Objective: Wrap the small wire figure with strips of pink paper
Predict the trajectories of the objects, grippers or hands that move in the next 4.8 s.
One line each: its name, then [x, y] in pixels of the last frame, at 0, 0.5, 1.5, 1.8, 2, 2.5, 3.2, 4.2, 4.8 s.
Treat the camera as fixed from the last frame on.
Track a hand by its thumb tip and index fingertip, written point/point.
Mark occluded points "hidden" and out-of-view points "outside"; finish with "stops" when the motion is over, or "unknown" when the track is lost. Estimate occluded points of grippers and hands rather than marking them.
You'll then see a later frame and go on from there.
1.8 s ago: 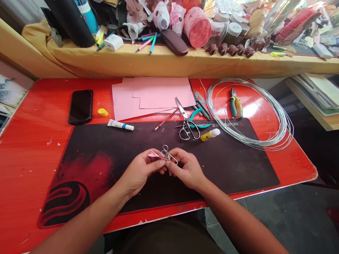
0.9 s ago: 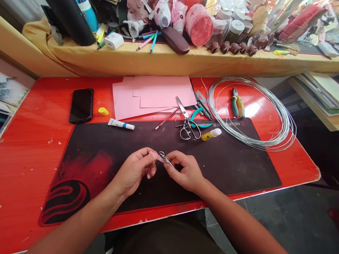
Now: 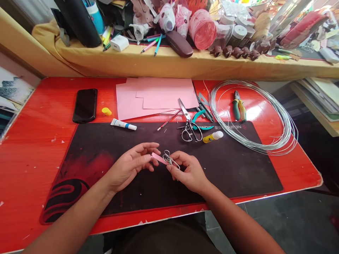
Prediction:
pink paper strip: [160, 159] [160, 161] [162, 160] [162, 161] [162, 161] [162, 162] [166, 171] stops
left hand: [153, 156]/[158, 146] [159, 161]/[159, 158] [162, 160]/[161, 156] [165, 166]/[164, 159] [165, 164]/[165, 160] [167, 166]/[165, 162] [167, 171]/[165, 170] [169, 169]/[166, 170] [172, 169]/[167, 169]

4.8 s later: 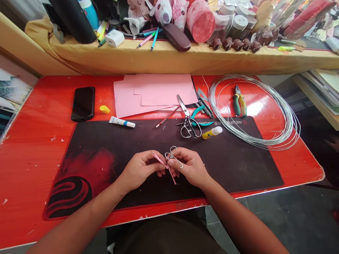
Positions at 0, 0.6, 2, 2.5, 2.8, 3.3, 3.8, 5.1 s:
pink paper strip: [166, 166] [167, 165] [165, 160] [164, 160] [164, 160] [162, 155] [161, 154] [165, 158]
left hand: [170, 166]/[165, 165] [170, 166]/[167, 166] [172, 162]/[168, 160] [173, 161]/[167, 165] [171, 160]/[169, 164] [170, 161]/[167, 163] [167, 156]/[165, 158] [164, 155]/[165, 153]

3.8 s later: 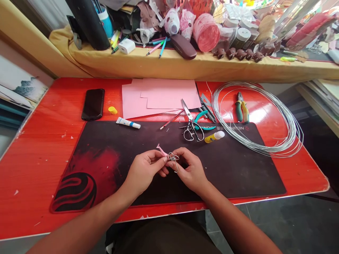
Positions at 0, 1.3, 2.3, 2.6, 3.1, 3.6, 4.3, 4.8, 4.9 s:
small looped wire figure: [173, 159] [178, 156] [177, 154] [176, 156] [176, 157] [173, 156] [163, 151] [159, 147] [159, 146]
pink paper strip: [165, 155] [168, 158] [168, 158] [167, 158] [166, 158] [164, 149] [156, 140] [151, 137] [151, 136]
left hand: [170, 157]/[168, 159] [167, 156]/[169, 154] [170, 157]/[170, 157] [170, 157]/[170, 157] [169, 157]/[168, 156] [170, 151]/[167, 152] [163, 140]/[161, 144] [158, 137]/[157, 142] [157, 137]/[156, 142]
right hand: [167, 161]/[171, 160] [170, 160]/[172, 164] [168, 159]/[172, 164] [168, 162]/[172, 165] [168, 161]/[172, 164] [172, 156]/[172, 162] [165, 149]/[163, 152] [160, 146]/[159, 147] [160, 146]/[158, 147]

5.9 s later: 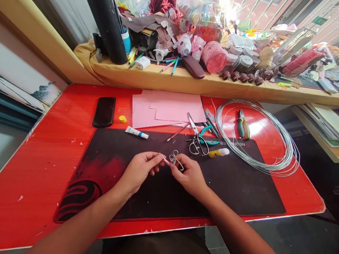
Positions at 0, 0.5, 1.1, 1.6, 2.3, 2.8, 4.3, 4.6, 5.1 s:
small looped wire figure: [175, 159] [170, 167] [170, 165] [173, 165] [174, 165] [174, 164] [176, 162] [173, 164] [173, 163]
left hand: [166, 155]/[166, 160] [168, 156]/[166, 160] [168, 154]/[166, 160] [160, 151]/[162, 150] [163, 159]/[162, 156] [165, 155]/[163, 156] [167, 156]/[166, 155] [172, 158]/[167, 166] [171, 161]/[169, 162]

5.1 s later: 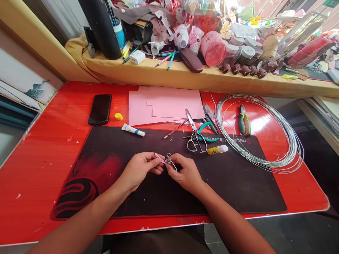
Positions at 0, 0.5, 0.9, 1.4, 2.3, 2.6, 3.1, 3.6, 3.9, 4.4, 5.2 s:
small looped wire figure: [169, 161] [171, 160] [173, 159] [175, 158] [172, 158] [172, 160] [171, 156] [171, 157] [170, 156] [171, 157] [173, 154]
left hand: [167, 159]/[165, 160] [164, 157]/[164, 160] [166, 158]/[166, 161] [166, 158]/[167, 159] [162, 156]/[162, 160] [164, 157]/[163, 158] [159, 154]/[160, 156] [161, 155]/[161, 157] [158, 153]/[159, 156] [162, 154]/[161, 157] [168, 163]/[167, 159]
right hand: [168, 165]/[167, 166] [167, 164]/[167, 164] [166, 162]/[168, 170] [167, 161]/[169, 169] [165, 163]/[169, 172] [164, 163]/[169, 173] [166, 165]/[166, 168] [168, 164]/[173, 173] [166, 165]/[166, 164] [167, 163]/[172, 174] [167, 162]/[174, 171]

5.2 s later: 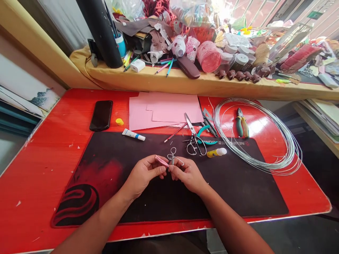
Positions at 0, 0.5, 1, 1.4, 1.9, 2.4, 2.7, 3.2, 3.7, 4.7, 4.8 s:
left hand: [168, 167]/[167, 163] [167, 164]/[166, 165] [163, 159]/[163, 161] [164, 164]/[165, 154] [166, 165]/[167, 160] [168, 164]/[169, 163] [168, 164]/[169, 164] [169, 163]/[168, 164] [168, 161]/[169, 161] [169, 162]/[169, 165] [169, 163]/[169, 165]

